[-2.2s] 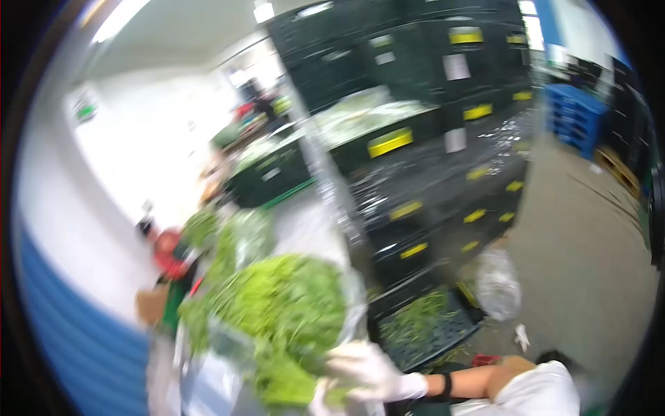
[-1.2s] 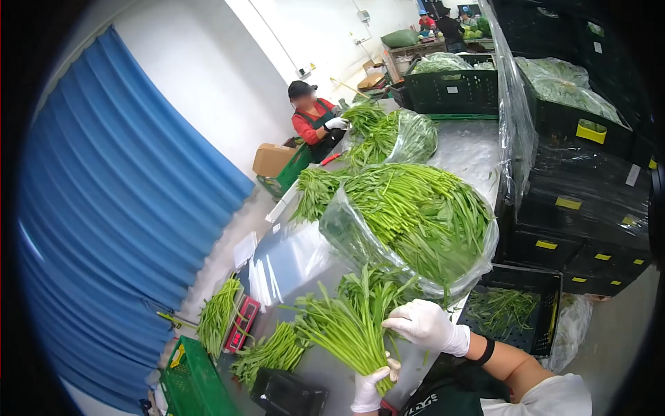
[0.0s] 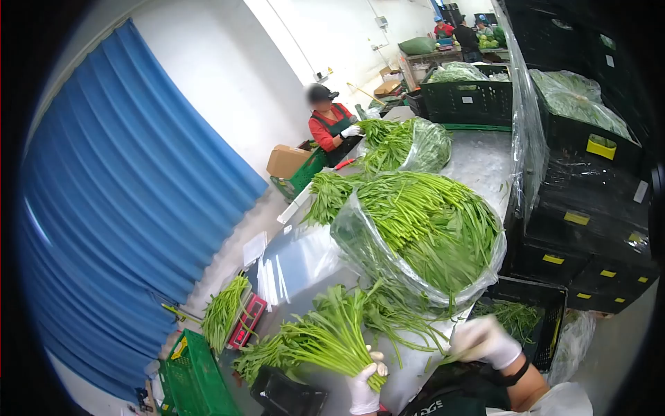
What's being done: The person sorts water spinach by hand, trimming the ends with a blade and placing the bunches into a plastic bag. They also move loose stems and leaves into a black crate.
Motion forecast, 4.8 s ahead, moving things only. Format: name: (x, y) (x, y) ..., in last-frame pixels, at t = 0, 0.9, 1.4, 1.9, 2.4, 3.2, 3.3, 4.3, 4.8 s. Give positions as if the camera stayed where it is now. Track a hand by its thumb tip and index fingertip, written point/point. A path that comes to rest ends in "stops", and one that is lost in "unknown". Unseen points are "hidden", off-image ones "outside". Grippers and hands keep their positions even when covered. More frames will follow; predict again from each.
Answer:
bunch of water spinach: (332, 340) (346, 338) (322, 345) (306, 361) (328, 356) (332, 352) (340, 351) (316, 346) (294, 365)
left hand: (373, 365)/(365, 347) (393, 372)/(384, 357) (371, 373)/(360, 356) (352, 379)/(344, 371) (384, 371)/(376, 366) (386, 374)/(376, 367) (392, 377)/(384, 368) (358, 388)/(355, 377) (345, 388)/(332, 376)
right hand: (463, 354)/(454, 357) (405, 342)/(394, 334) (453, 398)/(452, 397) (420, 347)/(425, 342) (385, 363)/(381, 361) (424, 323)/(419, 324) (398, 340)/(392, 330) (458, 284)/(455, 274) (398, 355)/(403, 353)

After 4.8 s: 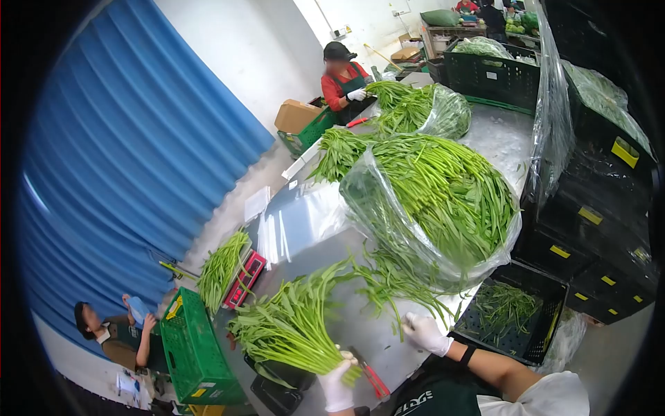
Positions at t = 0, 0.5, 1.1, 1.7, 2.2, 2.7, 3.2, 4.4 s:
bunch of water spinach: (295, 333) (308, 334) (355, 321) (338, 323) (334, 328) (349, 327) (346, 325) (306, 331)
left hand: (349, 361)/(335, 347) (362, 358)/(350, 347) (383, 353)/(378, 327) (388, 354)/(381, 339) (389, 356)/(381, 341) (384, 364)/(382, 348) (389, 360)/(383, 343) (357, 359)/(345, 339)
right hand: (402, 328)/(408, 327) (397, 323)/(402, 325) (392, 356)/(383, 354) (401, 326)/(399, 318) (403, 319)/(404, 319) (381, 329)/(370, 314) (402, 325)/(396, 307) (445, 315)/(455, 310)

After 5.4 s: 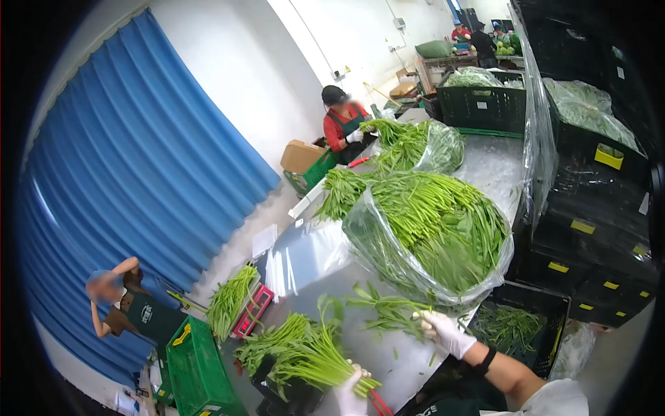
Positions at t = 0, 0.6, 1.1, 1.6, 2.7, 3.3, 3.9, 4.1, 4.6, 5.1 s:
bunch of water spinach: (310, 358) (331, 351) (329, 348) (334, 345) (352, 338) (335, 344) (308, 341) (309, 346) (317, 344) (391, 333)
left hand: (358, 373)/(349, 361) (377, 369)/(367, 357) (381, 373)/(372, 362) (386, 373)/(375, 362) (376, 376)/(373, 362) (370, 369)/(365, 357) (380, 363)/(356, 352) (383, 360)/(362, 347) (368, 363)/(359, 355) (396, 403)/(400, 389)
right hand: (424, 312)/(414, 316) (398, 372)/(381, 354) (374, 360)/(373, 352) (378, 356)/(388, 353) (379, 348)/(378, 343) (388, 364)/(391, 362) (365, 355)/(374, 350) (366, 349)/(370, 346) (420, 333)/(417, 331) (385, 367)/(362, 365)

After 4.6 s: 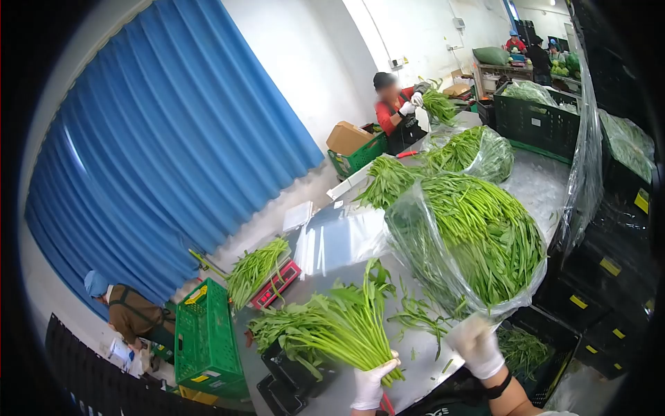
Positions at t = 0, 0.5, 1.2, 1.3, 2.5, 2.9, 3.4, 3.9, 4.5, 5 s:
bunch of water spinach: (348, 333) (427, 334) outside outside (500, 353) (502, 354) (413, 374) (375, 413) (363, 402) (409, 367)
red-handled knife: (386, 401) (386, 401) (386, 401) (386, 401) (511, 343) (556, 366) (447, 341) (429, 343) hidden hidden
left hand: (395, 361)/(387, 350) (415, 405)/(421, 392) outside/(325, 411) outside (511, 337)/(515, 330) (518, 324)/(516, 318) (414, 326)/(415, 320) (395, 387)/(395, 381) (357, 362)/(356, 355) (379, 372)/(381, 348)
right hand: (460, 339)/(457, 336) (413, 367)/(391, 362) (349, 386)/(335, 376) (368, 371)/(368, 356) (516, 353)/(522, 350) (552, 369)/(552, 374) (449, 351)/(456, 346) (429, 357)/(428, 346) (378, 372)/(363, 333) (400, 372)/(388, 365)

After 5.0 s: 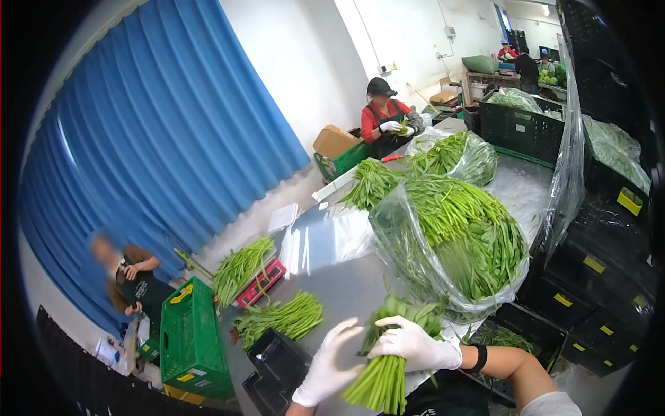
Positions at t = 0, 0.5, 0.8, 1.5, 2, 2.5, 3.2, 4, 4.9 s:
bunch of water spinach: (393, 356) (401, 320) (378, 318) (417, 351) (413, 348) (396, 352) (396, 345) (390, 336) (389, 306)
left hand: (363, 361)/(364, 336) (407, 381)/(411, 368) (402, 378)/(403, 365) outside/(391, 402) outside/(387, 401) (372, 414)/(382, 398) (368, 411)/(379, 397) (376, 397)/(382, 388) (393, 362)/(403, 348)
right hand: (383, 362)/(372, 354) (404, 354)/(381, 347) (421, 338)/(411, 336) (456, 277)/(421, 281) (470, 345)/(461, 341) (464, 239)/(437, 244) (431, 330)/(429, 321) (472, 295)/(474, 300) (463, 311)/(463, 302)

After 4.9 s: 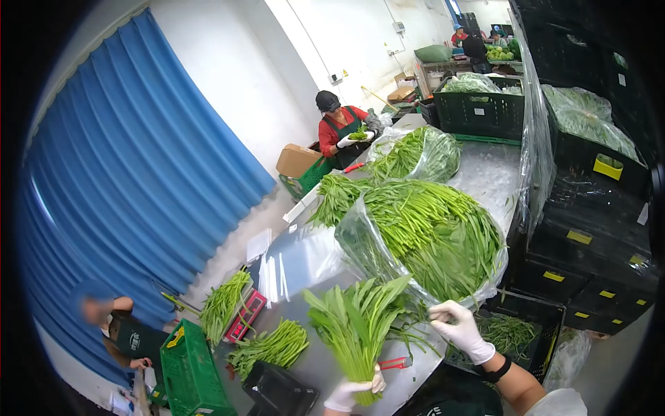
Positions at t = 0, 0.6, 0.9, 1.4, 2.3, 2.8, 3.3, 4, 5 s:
bunch of water spinach: (355, 331) (363, 333) (360, 326) (361, 324) (362, 321) (370, 325) (383, 297) (408, 340) (361, 317)
left hand: (368, 384)/(378, 368) (391, 378)/(393, 364) (387, 371)/(391, 357) (387, 362)/(390, 350) (393, 360)/(395, 348) (399, 372)/(404, 360) (401, 375)/(398, 361) (362, 392)/(366, 384) (370, 377)/(362, 366)
right hand: (433, 324)/(432, 316) (397, 356)/(399, 353) (464, 294)/(464, 286) (395, 353)/(393, 340) (431, 338)/(434, 335) (420, 346)/(421, 345) (434, 323)/(419, 306) (452, 293)/(434, 283) (401, 356)/(391, 356)

